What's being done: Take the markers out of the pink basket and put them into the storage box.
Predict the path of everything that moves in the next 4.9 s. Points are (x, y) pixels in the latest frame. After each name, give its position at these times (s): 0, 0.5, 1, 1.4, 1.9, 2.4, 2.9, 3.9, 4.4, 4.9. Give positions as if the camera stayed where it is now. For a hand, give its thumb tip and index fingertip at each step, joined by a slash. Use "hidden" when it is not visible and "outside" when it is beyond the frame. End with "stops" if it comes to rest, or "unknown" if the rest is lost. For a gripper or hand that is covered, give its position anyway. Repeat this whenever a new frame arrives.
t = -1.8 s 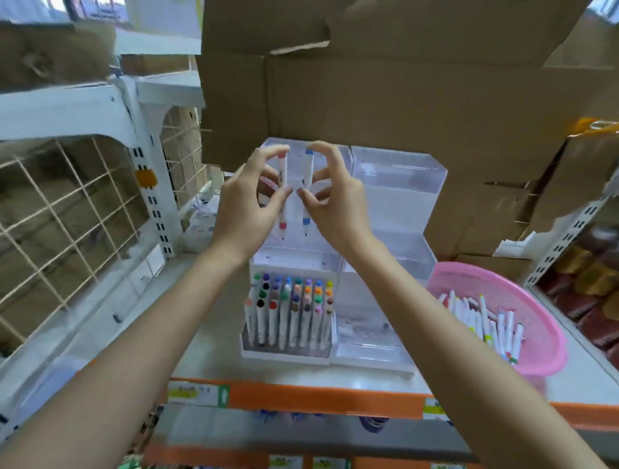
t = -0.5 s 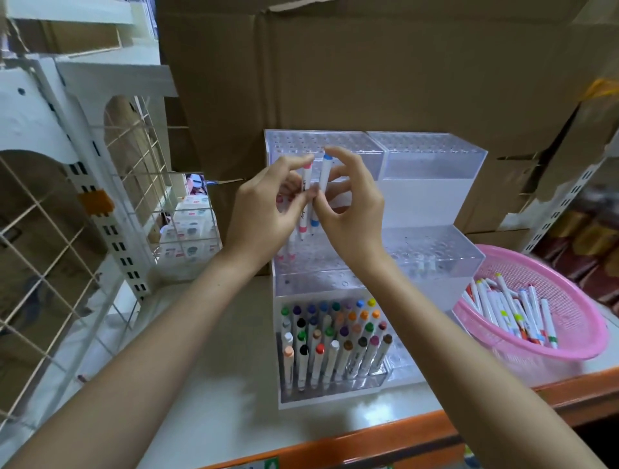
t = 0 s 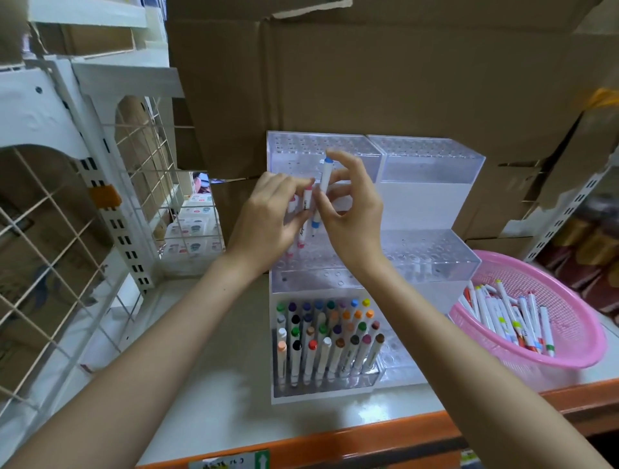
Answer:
white marker with blue cap: (321, 193) (318, 202) (315, 210) (314, 226) (317, 218) (317, 218) (317, 218) hidden hidden hidden
left hand: (308, 209)/(305, 185) (298, 221)/(301, 196) (295, 221)/(299, 188) (288, 224)/(295, 190) (296, 226)/(297, 185) (375, 261)/(371, 215) (535, 311)/(519, 276) (484, 304)/(465, 292) (479, 300)/(473, 298) (503, 295)/(515, 267)
right hand: (320, 187)/(329, 155) (315, 198)/(320, 164) (315, 208)/(316, 175) (309, 218)/(317, 195) (313, 211)/(314, 190) (382, 244)/(391, 201) (540, 297)/(543, 261) (509, 303)/(500, 291) (511, 302)/(504, 302) (526, 303)/(513, 265)

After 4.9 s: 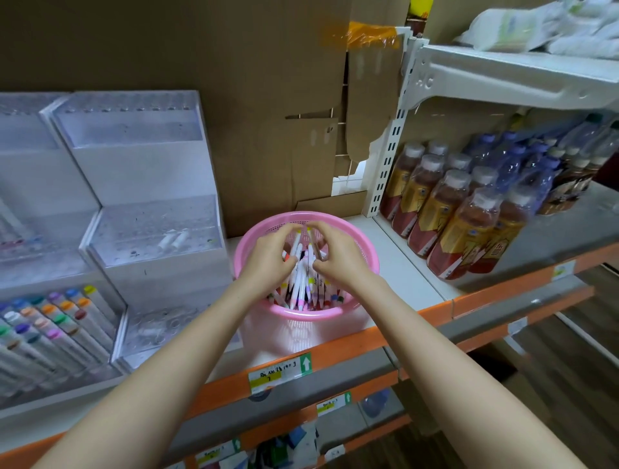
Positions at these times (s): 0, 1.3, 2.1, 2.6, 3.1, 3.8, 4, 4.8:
white marker with lime cap: (294, 248) outside outside outside (12, 199) (22, 207) stops
white marker with yellow-green cap: (314, 247) outside (7, 156) (11, 160) (19, 166) (15, 172) (17, 184) (30, 201)
left hand: (293, 255)/(304, 225) outside outside outside (1, 180)/outside outside outside outside
right hand: (317, 260)/(306, 223) outside (7, 158)/outside (12, 164)/outside (16, 171)/outside (15, 172)/outside (15, 184)/outside (23, 189)/(15, 161)

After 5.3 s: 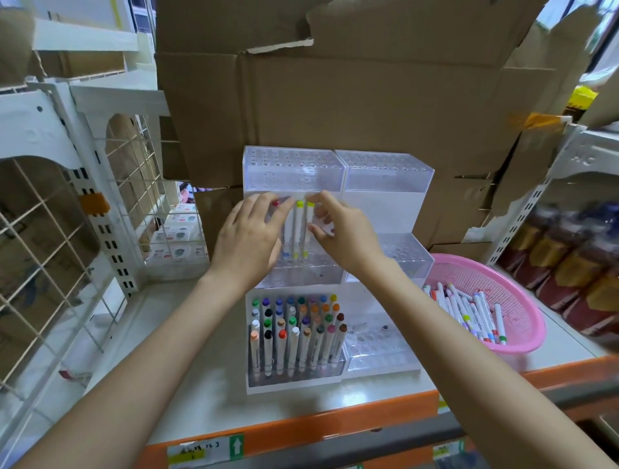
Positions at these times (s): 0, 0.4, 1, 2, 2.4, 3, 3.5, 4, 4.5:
white marker with green cap: hidden hidden hidden hidden hidden (451, 287) (466, 280) (387, 256) (329, 208)
white marker with yellow cap: hidden hidden hidden hidden hidden (475, 296) (480, 279) (405, 255) (351, 203)
left hand: (270, 237)/(284, 199) (341, 260)/(342, 224) (488, 324)/(481, 292) (439, 305)/(444, 305) (446, 316)/(436, 289) (453, 289)/(454, 267) (468, 273)/(473, 247) (392, 242)/(391, 209) (334, 198)/(331, 167)
right hand: (310, 223)/(308, 199) (356, 250)/(363, 217) (496, 303)/(499, 276) (465, 307)/(463, 306) (469, 312)/(466, 304) (474, 301)/(467, 266) (477, 286)/(478, 246) (398, 260)/(401, 213) (346, 207)/(356, 164)

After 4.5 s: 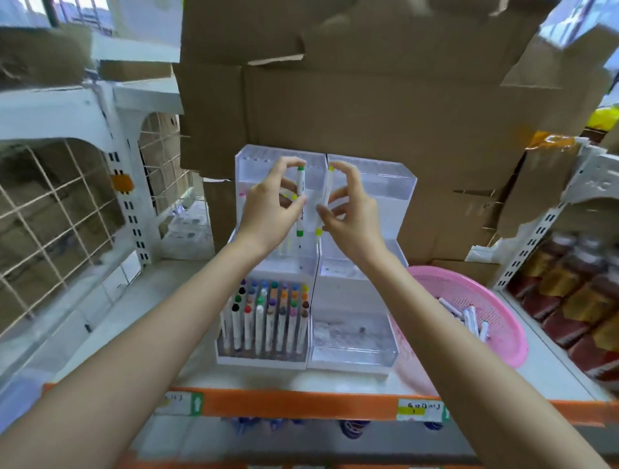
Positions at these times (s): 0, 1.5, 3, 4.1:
white marker with green cap: (300, 201) (304, 206) (302, 223) (301, 223)
white marker with yellow cap: (325, 200) (319, 197) (321, 204) (310, 224)
left hand: (306, 193)/(304, 165) (308, 202)/(307, 177) (307, 210)/(300, 198) (288, 221)/(299, 192)
right hand: (320, 204)/(332, 165) (313, 199)/(327, 167) (313, 207)/(332, 176) (312, 208)/(318, 201)

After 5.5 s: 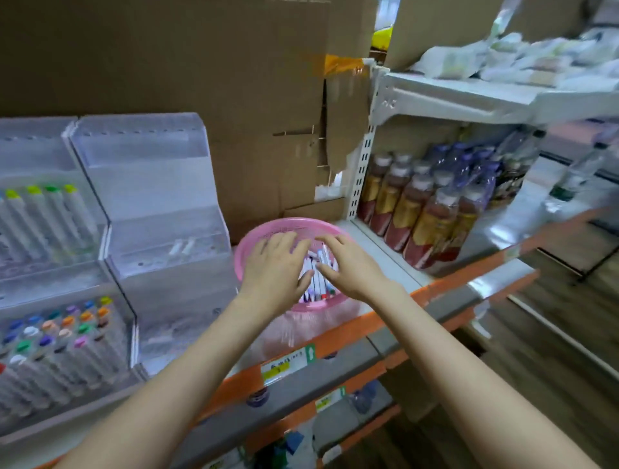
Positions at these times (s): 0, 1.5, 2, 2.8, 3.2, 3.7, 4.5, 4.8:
white marker with pale pink cap: hidden hidden hidden (284, 236) (217, 229) outside outside outside
white marker with light blue cap: hidden hidden hidden (300, 236) (234, 219) (9, 216) outside outside
left hand: (310, 271)/(305, 244) (293, 280)/(289, 260) (283, 274)/(282, 267) (288, 238)/(289, 203) (225, 227)/(218, 183) outside outside outside
right hand: (317, 260)/(316, 234) (311, 267)/(313, 266) (314, 265)/(307, 262) (299, 245)/(293, 216) (231, 221)/(225, 182) (3, 219)/outside outside outside

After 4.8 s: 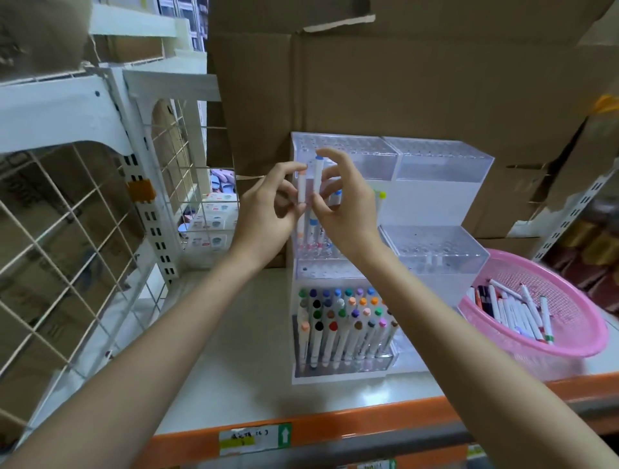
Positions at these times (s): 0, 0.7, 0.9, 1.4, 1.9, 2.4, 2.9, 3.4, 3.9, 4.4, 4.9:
white marker with pale pink cap: (301, 205) (299, 202) (304, 205) (304, 219) (302, 224) (302, 226) (303, 227) (303, 227) (303, 227) hidden hidden
white marker with light blue cap: (315, 191) (319, 200) (318, 199) (317, 200) (317, 206) (313, 220) (316, 223) (316, 223) (316, 223) hidden hidden
left hand: (306, 203)/(304, 167) (303, 200)/(300, 165) (308, 204)/(310, 168) (307, 219)/(306, 192) (304, 228)/(306, 200) (289, 227)/(300, 194) (289, 230)/(298, 192) (383, 249)/(385, 211) (558, 303)/(530, 282) (480, 297)/(470, 282) (486, 304)/(481, 287)
right hand: (314, 191)/(318, 153) (314, 198)/(323, 161) (314, 200)/(322, 162) (316, 203)/(321, 165) (313, 203)/(320, 168) (311, 217)/(313, 188) (318, 214)/(316, 191) (397, 233)/(397, 205) (531, 286)/(532, 262) (515, 297)/(511, 292) (508, 302)/(510, 286)

